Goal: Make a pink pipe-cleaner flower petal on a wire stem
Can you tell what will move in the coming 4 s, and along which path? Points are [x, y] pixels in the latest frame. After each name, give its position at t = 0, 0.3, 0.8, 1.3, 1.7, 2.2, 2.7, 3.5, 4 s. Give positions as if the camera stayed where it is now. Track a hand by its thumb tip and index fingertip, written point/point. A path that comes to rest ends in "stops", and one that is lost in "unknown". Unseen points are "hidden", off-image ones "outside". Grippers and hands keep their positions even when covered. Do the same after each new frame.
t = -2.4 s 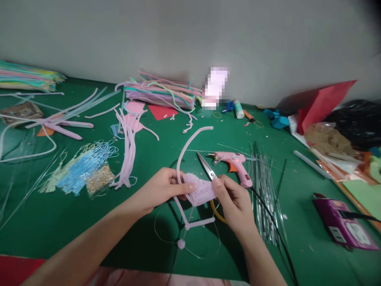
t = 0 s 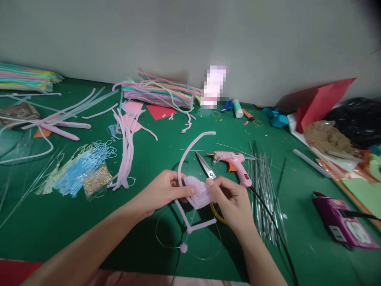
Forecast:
pink pipe-cleaner petal on wire stem: [197, 195] [198, 196] [197, 196] [197, 197] [198, 198] [198, 196] [197, 196] [193, 179] [193, 179]
left hand: [202, 192]/[196, 192] [203, 194]/[197, 193] [202, 193]/[196, 194] [201, 193]/[194, 194] [201, 193]/[196, 194] [201, 190]/[197, 188] [201, 190]/[195, 191] [190, 171]/[186, 173] [194, 179]/[192, 175]
right hand: [207, 183]/[212, 198] [206, 183]/[209, 197] [203, 182]/[207, 198] [202, 183]/[204, 191] [203, 183]/[206, 193] [203, 182]/[203, 190] [202, 181]/[202, 190] [191, 191]/[193, 197] [193, 189]/[194, 198]

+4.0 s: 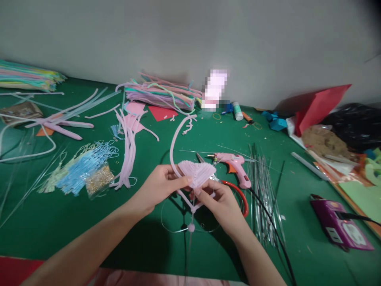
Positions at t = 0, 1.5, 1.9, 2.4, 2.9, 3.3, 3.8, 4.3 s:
left hand: [196, 179]/[193, 175] [196, 183]/[196, 179] [197, 189]/[200, 181] [196, 191]/[200, 182] [193, 175]/[194, 179] [194, 182]/[192, 184] [194, 180]/[191, 184] [194, 184]/[195, 183]
right hand: [194, 188]/[195, 198] [196, 187]/[195, 192] [196, 190]/[196, 194] [196, 190]/[197, 195] [200, 183]/[198, 184] [197, 183]/[195, 184] [194, 185]/[193, 191] [191, 188]/[190, 192]

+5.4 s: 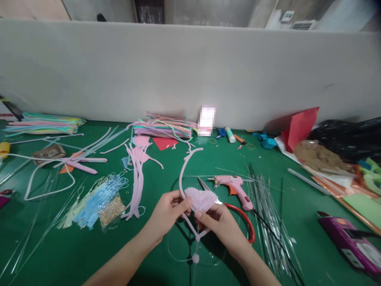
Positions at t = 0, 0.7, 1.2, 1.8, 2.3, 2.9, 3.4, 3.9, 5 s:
pink pipe-cleaner petal on wire stem: [199, 204] [197, 203] [196, 207] [192, 203] [191, 198] [187, 202] [186, 201] [186, 201] [189, 198]
left hand: [196, 198]/[194, 202] [186, 189]/[184, 195] [185, 190]/[183, 195] [183, 188]/[182, 193] [179, 183]/[178, 187] [177, 182]/[175, 186] [172, 180]/[171, 184] [174, 181]/[171, 184] [186, 195]/[181, 202]
right hand: [195, 211]/[194, 216] [194, 203]/[194, 201] unknown

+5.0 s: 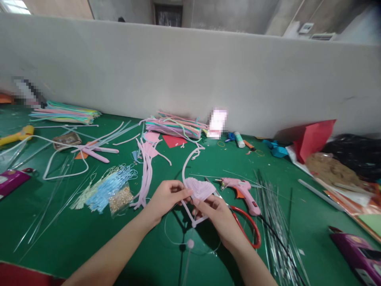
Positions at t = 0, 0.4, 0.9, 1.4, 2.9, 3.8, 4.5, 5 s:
pink pipe-cleaner petal on wire stem: [198, 194] [198, 194] [197, 194] [197, 193] [194, 190] [191, 187] [196, 174] [196, 183]
left hand: [195, 190]/[189, 197] [196, 196]/[193, 196] [194, 197]/[190, 201] [195, 196]/[191, 200] [193, 191]/[188, 197] [194, 189]/[189, 182] [203, 176]/[199, 172] [201, 189]/[200, 183]
right hand: [193, 199]/[191, 202] [193, 199]/[191, 203] [193, 199]/[191, 203] [193, 200]/[189, 203] [202, 192]/[208, 182] [199, 215]/[193, 193] [210, 184]/[205, 190] [202, 189]/[199, 190]

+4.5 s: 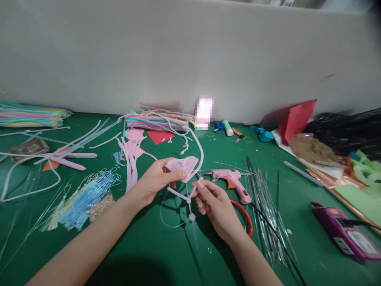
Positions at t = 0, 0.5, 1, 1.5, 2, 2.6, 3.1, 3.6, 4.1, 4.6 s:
pink pipe-cleaner petal on wire stem: [183, 173] [184, 183] [185, 191] [187, 194] [188, 195] [189, 195] [189, 195] [187, 193] [185, 191] [187, 195]
left hand: [190, 175]/[186, 171] [189, 189]/[189, 182] [189, 194]/[189, 191] [190, 198]/[192, 194] [191, 199]/[192, 195] [191, 201]/[193, 196] [190, 201]/[192, 195] [190, 196]/[191, 192] [188, 194]/[188, 190] [192, 196]/[194, 197]
right hand: [198, 183]/[194, 189] [191, 189]/[189, 189] [190, 191]/[189, 192] [189, 194]/[188, 191] [190, 197]/[188, 196] [192, 199]/[193, 199] [190, 199]/[187, 194] [189, 193]/[187, 192] [194, 188]/[191, 194] [192, 192]/[188, 190]

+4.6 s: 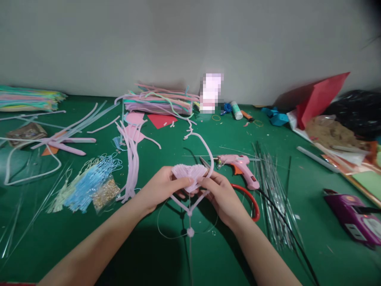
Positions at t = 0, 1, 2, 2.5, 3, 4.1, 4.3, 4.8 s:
pink pipe-cleaner petal on wire stem: [190, 180] [186, 177] [185, 174] [186, 175] [186, 176] stops
pink hot glue gun: [239, 164] [239, 160] [250, 155] [244, 156] stops
left hand: [196, 181]/[197, 182] [196, 185]/[191, 179] [193, 180]/[192, 173] [194, 181]/[193, 173] [194, 182]/[193, 174] stops
right hand: [196, 177]/[192, 175] [226, 164]/[224, 163] [238, 166]/[256, 159] [237, 169]/[245, 164] [237, 170]/[244, 167] [238, 171]/[245, 170] stops

